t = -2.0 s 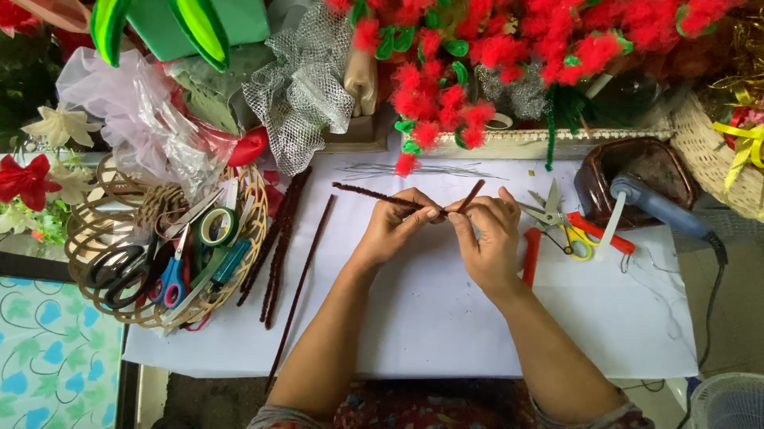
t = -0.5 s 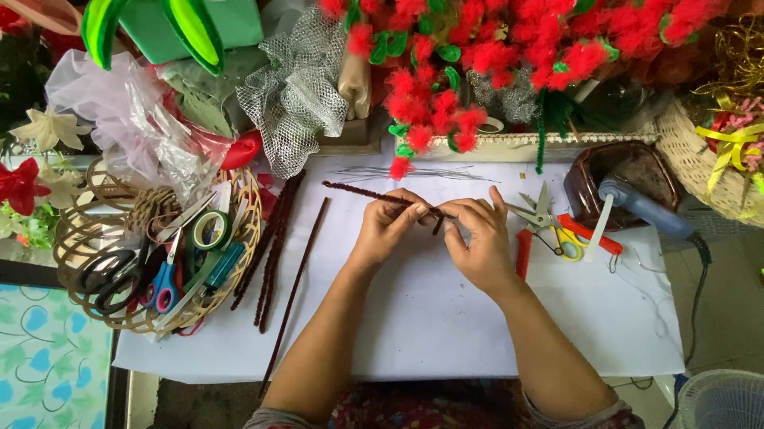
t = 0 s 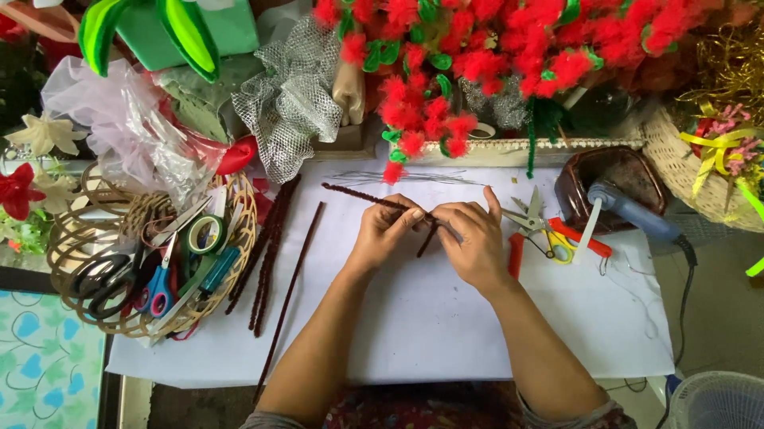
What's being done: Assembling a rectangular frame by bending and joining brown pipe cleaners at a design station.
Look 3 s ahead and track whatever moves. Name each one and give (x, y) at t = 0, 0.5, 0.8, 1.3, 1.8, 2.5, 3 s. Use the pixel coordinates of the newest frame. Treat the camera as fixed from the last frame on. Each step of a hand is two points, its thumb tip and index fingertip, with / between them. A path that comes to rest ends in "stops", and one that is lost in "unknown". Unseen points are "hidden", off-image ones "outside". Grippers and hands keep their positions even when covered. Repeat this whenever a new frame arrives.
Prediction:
left hand: (421, 212)/(423, 216) (422, 210)/(424, 214) (425, 215)/(427, 218) (429, 220)/(433, 222) (406, 196)/(408, 203) (411, 201)/(412, 209) (417, 207)/(419, 211)
right hand: (441, 226)/(433, 217) (432, 223)/(429, 213) (435, 220)/(436, 218) (441, 218)/(438, 222) (437, 213)/(448, 213) (433, 218)/(429, 203) (431, 219)/(428, 204)

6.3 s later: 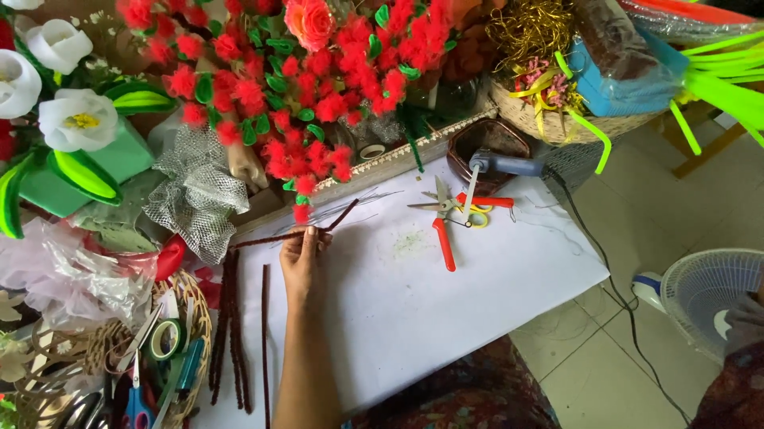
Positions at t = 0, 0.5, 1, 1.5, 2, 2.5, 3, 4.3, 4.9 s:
brown twisted pipe cleaner: (296, 235) (297, 233) (298, 237) (294, 236) (308, 238) (310, 254) (309, 258) (305, 250) (311, 258)
left hand: (312, 227)/(316, 231) (314, 228)/(317, 231) (312, 229)/(316, 235) (313, 230)/(319, 234) (331, 232)/(334, 235) (341, 241)/(346, 248) (342, 243)/(345, 245) (334, 236)/(335, 231) (342, 251)/(345, 248)

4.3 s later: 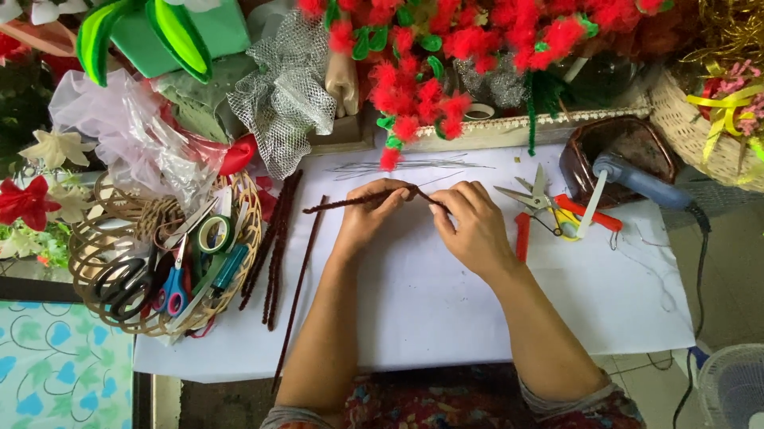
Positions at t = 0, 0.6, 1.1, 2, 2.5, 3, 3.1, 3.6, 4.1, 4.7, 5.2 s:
brown twisted pipe cleaner: (376, 197) (380, 207) (383, 210) (372, 198) (374, 200) (378, 203) (379, 204) (378, 203) (372, 199) (375, 200) (379, 203)
left hand: (410, 192)/(412, 187) (413, 211)/(417, 208) (422, 224)/(426, 222) (411, 204)/(411, 205) (418, 206)/(416, 209) stops
right hand: (435, 203)/(431, 201) (440, 192)/(442, 193) (444, 213)/(441, 211) (430, 212)/(422, 202) (429, 217)/(425, 204) (425, 204)/(429, 207) (428, 204)/(434, 205) (427, 201)/(432, 198) (434, 211)/(427, 204) (426, 214)/(429, 206) (429, 201)/(444, 191)

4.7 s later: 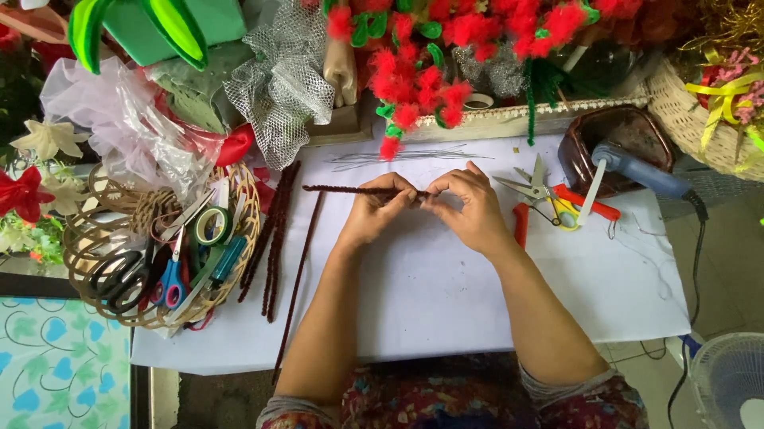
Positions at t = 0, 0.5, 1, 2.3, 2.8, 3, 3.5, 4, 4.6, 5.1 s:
brown twisted pipe cleaner: (375, 191) (379, 193) (375, 191) (370, 187) (371, 188) (373, 190) (379, 194) (377, 191) (369, 185) (361, 184)
left hand: (416, 194)/(416, 197) (418, 197)/(418, 199) (416, 193)/(416, 196) (413, 189)/(412, 192) (413, 190)/(411, 192) (415, 192)/(414, 195) (419, 199)/(419, 199) (418, 196)/(418, 198) (407, 186)/(407, 189) (400, 181)/(401, 184)
right hand: (426, 204)/(429, 196) (429, 191)/(444, 180) (425, 194)/(428, 185) (434, 211)/(422, 198) (431, 204)/(426, 194) (430, 199)/(430, 194) (433, 187)/(434, 208) (433, 185)/(446, 186) (430, 197)/(431, 188) (428, 216)/(427, 175)

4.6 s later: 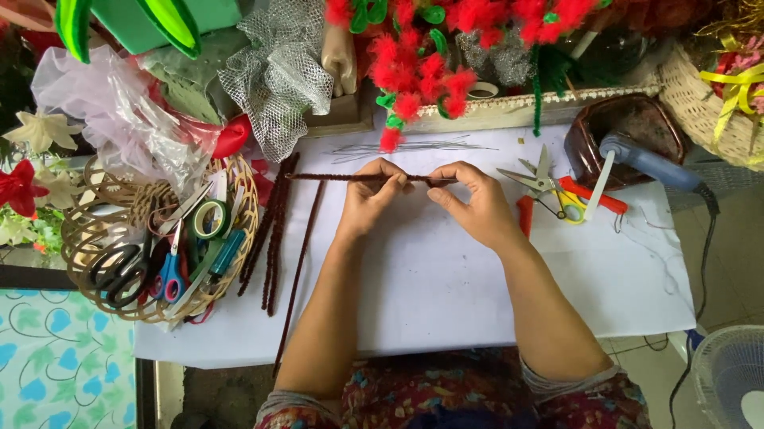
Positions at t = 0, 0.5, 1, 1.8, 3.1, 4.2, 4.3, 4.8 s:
right hand: (431, 190)/(432, 180) (429, 209)/(428, 167) (436, 186)/(436, 180) (436, 178)/(434, 173) (427, 208)/(435, 193) (438, 183)/(441, 190) (438, 183)/(438, 188) (439, 183)/(435, 196)

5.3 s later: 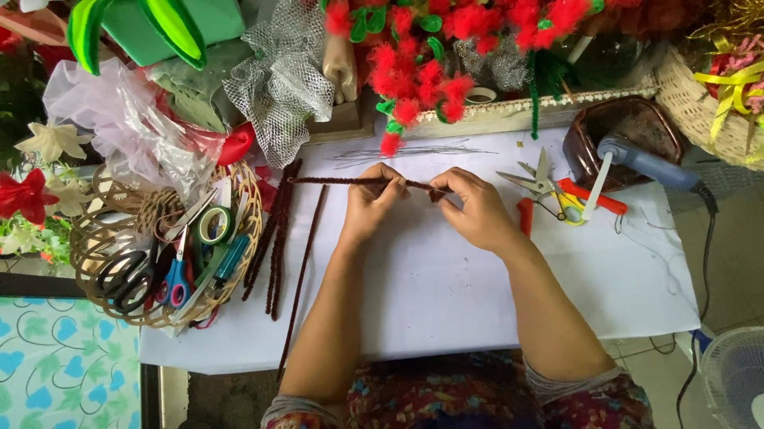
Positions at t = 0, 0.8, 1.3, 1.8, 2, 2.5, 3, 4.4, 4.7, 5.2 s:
right hand: (442, 201)/(431, 193) (436, 190)/(439, 198) (437, 185)/(436, 196) (441, 175)/(451, 179) (441, 176)/(447, 179) (437, 180)/(438, 175) (441, 182)/(440, 188) (436, 188)/(435, 193) (441, 180)/(432, 191) (441, 176)/(441, 180)

